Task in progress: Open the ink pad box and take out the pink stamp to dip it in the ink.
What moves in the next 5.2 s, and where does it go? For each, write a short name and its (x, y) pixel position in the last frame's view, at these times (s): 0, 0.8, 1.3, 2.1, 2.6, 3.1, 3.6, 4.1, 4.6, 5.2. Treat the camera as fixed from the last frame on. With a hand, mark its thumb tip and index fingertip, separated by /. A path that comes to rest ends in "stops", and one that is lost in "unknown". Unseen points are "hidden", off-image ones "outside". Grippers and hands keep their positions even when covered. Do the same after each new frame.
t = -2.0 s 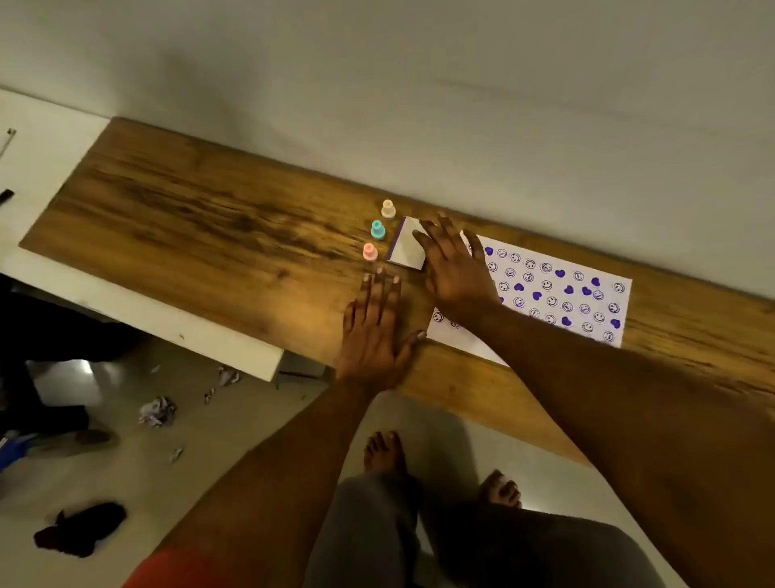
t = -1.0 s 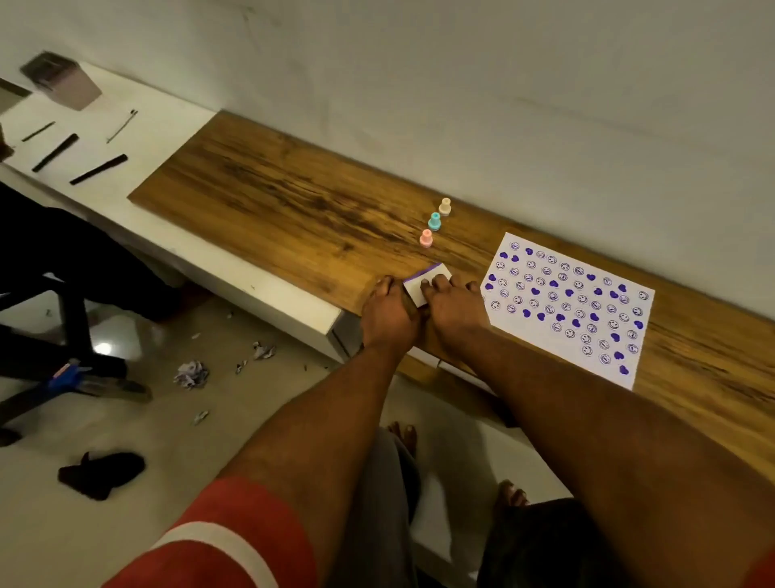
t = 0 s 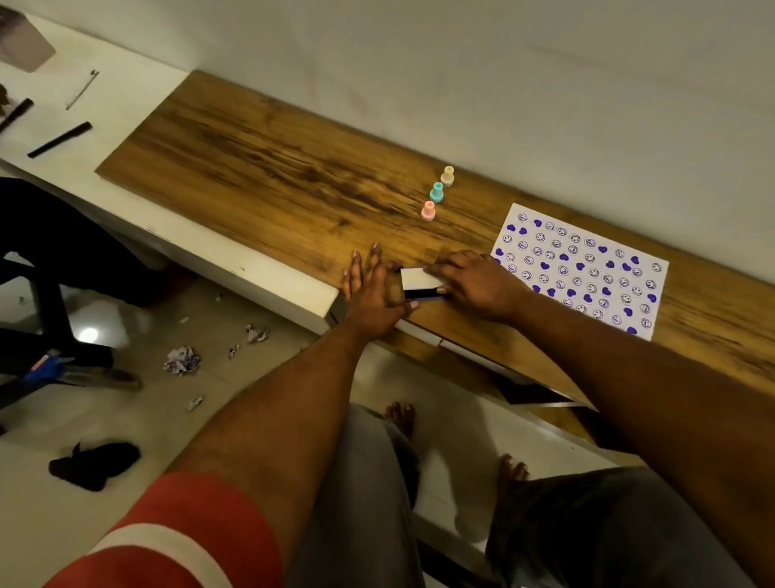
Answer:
purple ink pad: (423, 292) (428, 284) (428, 284) (428, 284) (428, 284) (428, 284) (415, 276) (418, 277) (409, 272) (405, 275)
white ink pad lid: (421, 279) (423, 251) (429, 244) stops
pink stamp: (429, 210) (429, 210) (426, 213) (364, 240) (366, 249) (370, 253) (417, 268) (407, 252) (412, 276) (410, 276)
left hand: (415, 304)/(395, 264) (416, 302)/(392, 260) (415, 302)/(394, 263) (367, 258)/(348, 245) (366, 257)/(355, 247) (369, 260)/(359, 248) (412, 283)/(390, 240) (415, 292)/(398, 256) (413, 292)/(400, 254) (413, 294)/(396, 244)
right hand: (441, 286)/(429, 266) (432, 243)/(426, 226) (429, 204)/(453, 214) (372, 238)/(380, 237) (368, 251)/(380, 250) (365, 250)/(382, 255) (414, 264)/(430, 258) (408, 253)/(424, 242) (423, 282)/(423, 267) (424, 279)/(426, 263)

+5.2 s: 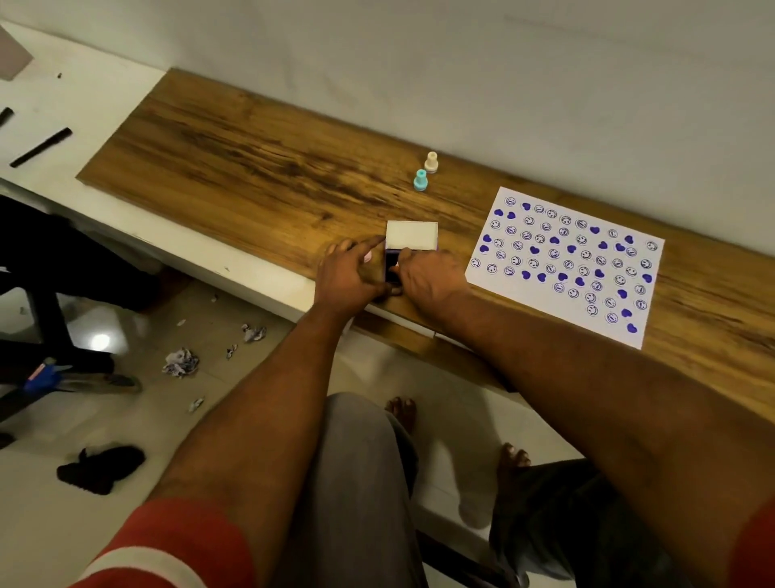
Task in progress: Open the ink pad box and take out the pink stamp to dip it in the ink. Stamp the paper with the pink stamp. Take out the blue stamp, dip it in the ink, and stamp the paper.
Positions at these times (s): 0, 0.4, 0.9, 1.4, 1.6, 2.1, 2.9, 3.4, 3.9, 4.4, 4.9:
purple ink pad: (392, 267) (402, 271) (410, 272) stops
pink stamp: (396, 268) (412, 257) (583, 299) (576, 304) (594, 275) (601, 271) (612, 265) (556, 255) (411, 232) (362, 249) (364, 248)
left hand: (399, 286)/(379, 236) (428, 287)/(405, 228) (579, 319)/(561, 268) (570, 316)/(553, 274) (572, 315)/(553, 273) (566, 315)/(553, 275) (569, 267)/(550, 227) (383, 249)/(361, 227) (365, 266)/(350, 253) (365, 265)/(349, 254) (372, 265)/(352, 255)
right hand: (409, 270)/(411, 254) (416, 261)/(423, 252) (592, 290)/(605, 304) (582, 295)/(599, 307) (602, 265)/(620, 280) (570, 303)/(589, 301) (631, 259)/(611, 276) (557, 253)/(561, 244) (405, 232)/(410, 221) (361, 247)/(364, 242) (364, 248)/(366, 245)

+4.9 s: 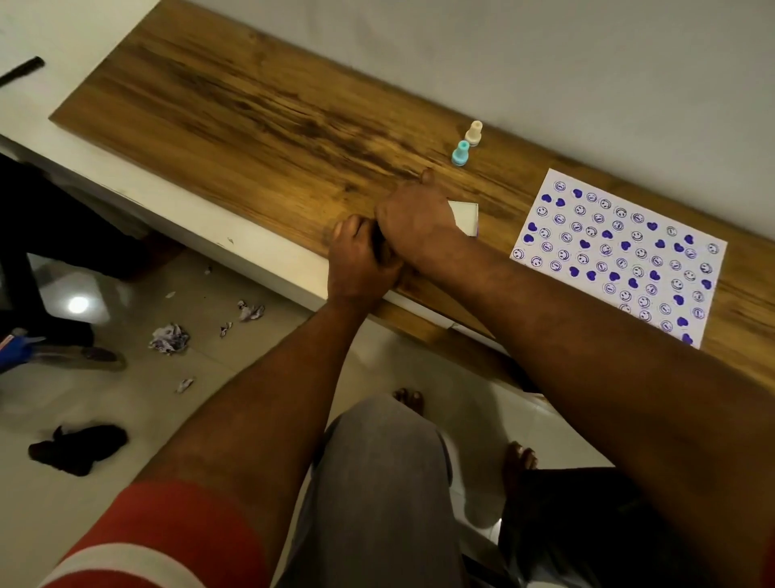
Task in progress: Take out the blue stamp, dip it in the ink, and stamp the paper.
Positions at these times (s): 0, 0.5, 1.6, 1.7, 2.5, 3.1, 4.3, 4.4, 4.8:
blue stamp: (460, 153) (460, 153) (460, 153) (460, 153) (460, 154) (382, 173) (444, 205) (453, 229) (433, 255)
left hand: (402, 249)/(379, 235) (402, 243)/(383, 229) (407, 243)/(382, 228) (407, 243)/(382, 226) (406, 237)/(385, 220) (377, 216)/(364, 204) (380, 229)/(372, 206) (380, 231)/(367, 201) (427, 274)/(409, 247)
right hand: (396, 228)/(401, 225) (396, 222)/(404, 219) (395, 233)/(390, 219) (397, 235)/(388, 219) (460, 144)/(482, 131) (381, 176)/(398, 179) (438, 207)/(455, 206) (449, 230)/(467, 228) (431, 258)/(449, 254)

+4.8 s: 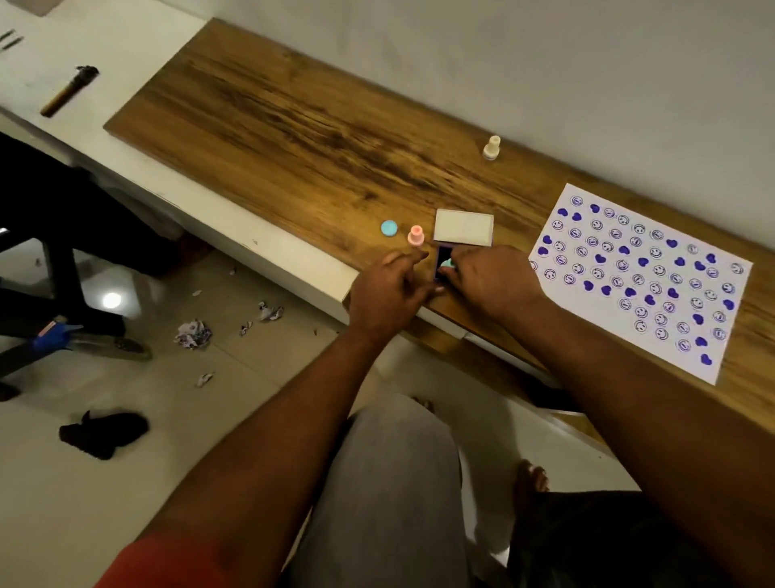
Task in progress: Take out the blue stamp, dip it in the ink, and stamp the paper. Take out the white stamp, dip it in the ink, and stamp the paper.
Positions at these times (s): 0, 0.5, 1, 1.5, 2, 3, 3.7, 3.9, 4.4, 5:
purple ink pad: (444, 263) (437, 260) (453, 265) (464, 269) stops
blue stamp: (447, 263) (440, 261) (635, 278) (646, 315) (634, 293) (756, 287) (592, 262) (511, 251) (392, 205) (388, 212)
left hand: (439, 281)/(423, 253) (440, 273)/(436, 259) (527, 289)/(518, 255) (614, 319)/(601, 266) (610, 318)/(597, 268) (559, 290)/(560, 257) (421, 261)/(393, 237) (411, 250)/(385, 229) (391, 223)/(375, 209) (390, 222)/(379, 209)
right hand: (444, 265)/(462, 262) (456, 278)/(455, 258) (647, 269)/(649, 302) (650, 304)/(662, 334) (639, 291)/(655, 303) outside/(735, 310) (590, 261)/(597, 248) (509, 254)/(520, 232) (390, 208)/(394, 199) (387, 204)/(391, 199)

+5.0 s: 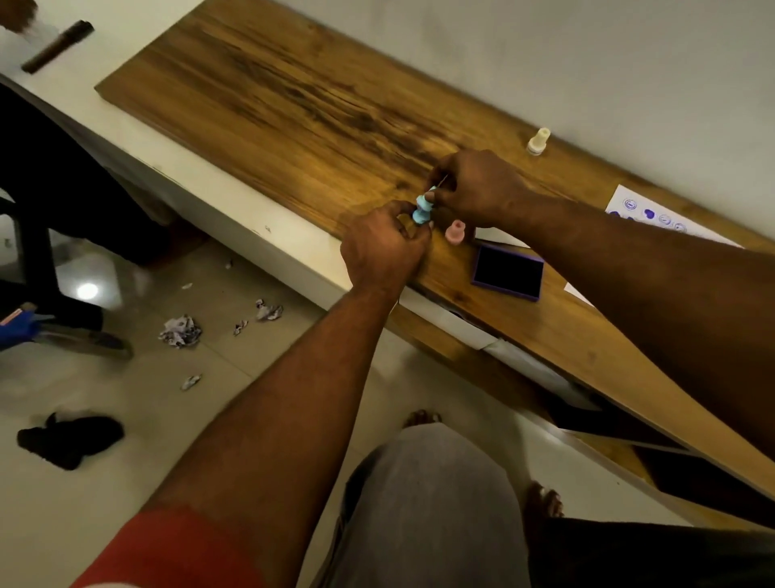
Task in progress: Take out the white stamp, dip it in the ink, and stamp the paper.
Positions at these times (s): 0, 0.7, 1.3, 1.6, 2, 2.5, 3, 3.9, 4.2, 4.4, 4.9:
white stamp: (539, 142) (539, 142) (539, 142) (539, 142) (539, 142) (546, 151) (552, 160) (432, 259) (433, 249) (432, 249) (493, 233)
left hand: (427, 213)/(413, 200) (424, 217)/(408, 197) (428, 215)/(407, 197) (432, 216)/(415, 198) (428, 220)/(413, 204) (434, 217)/(415, 217) (431, 218)/(411, 215) (432, 273)/(424, 253) (433, 265)/(423, 246) (428, 263)/(420, 241) (446, 267)/(426, 230)
right hand: (425, 193)/(428, 188) (427, 208)/(422, 194) (455, 231)/(420, 202) (440, 209)/(423, 205) (453, 230)/(429, 207) (447, 182)/(451, 155) (559, 163)/(553, 158) (433, 255)/(447, 247) (427, 244)/(448, 239) (425, 243)/(449, 248) (492, 231)/(508, 231)

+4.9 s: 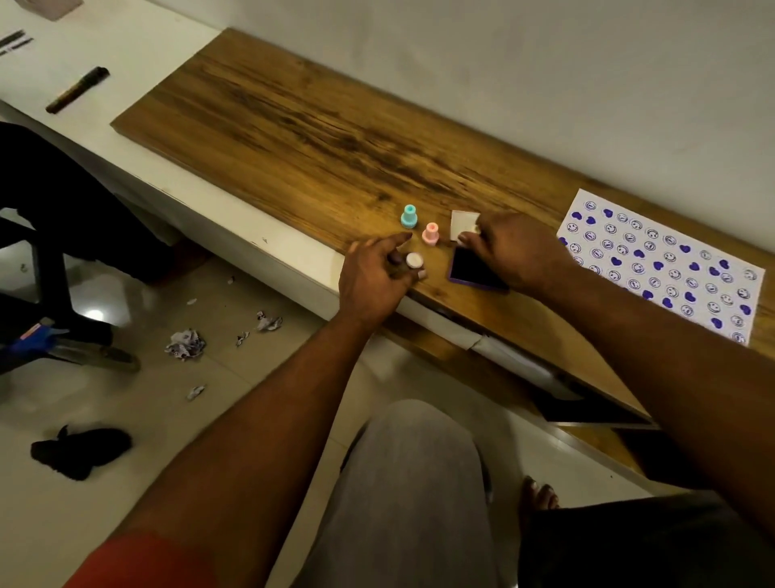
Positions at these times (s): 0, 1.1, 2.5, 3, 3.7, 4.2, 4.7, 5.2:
purple ink pad: (475, 269) (460, 259) (478, 269) stops
white stamp: (466, 236) (461, 268) (650, 307) (674, 263) (696, 268) (711, 272) (691, 261) (527, 237)
left hand: (424, 268)/(407, 236) (459, 278)/(446, 267) (623, 316)/(602, 274) (626, 323)/(603, 279) (635, 320)/(609, 279) (630, 321)/(607, 273) (634, 257)/(606, 225) (424, 273)/(409, 256)
right hand: (462, 233)/(478, 233) (466, 272)/(469, 256) (657, 298)/(665, 326) (675, 261)/(689, 277) (631, 304)/(651, 302) (734, 263)/(694, 286) (709, 255)/(676, 270) (525, 240)/(531, 226)

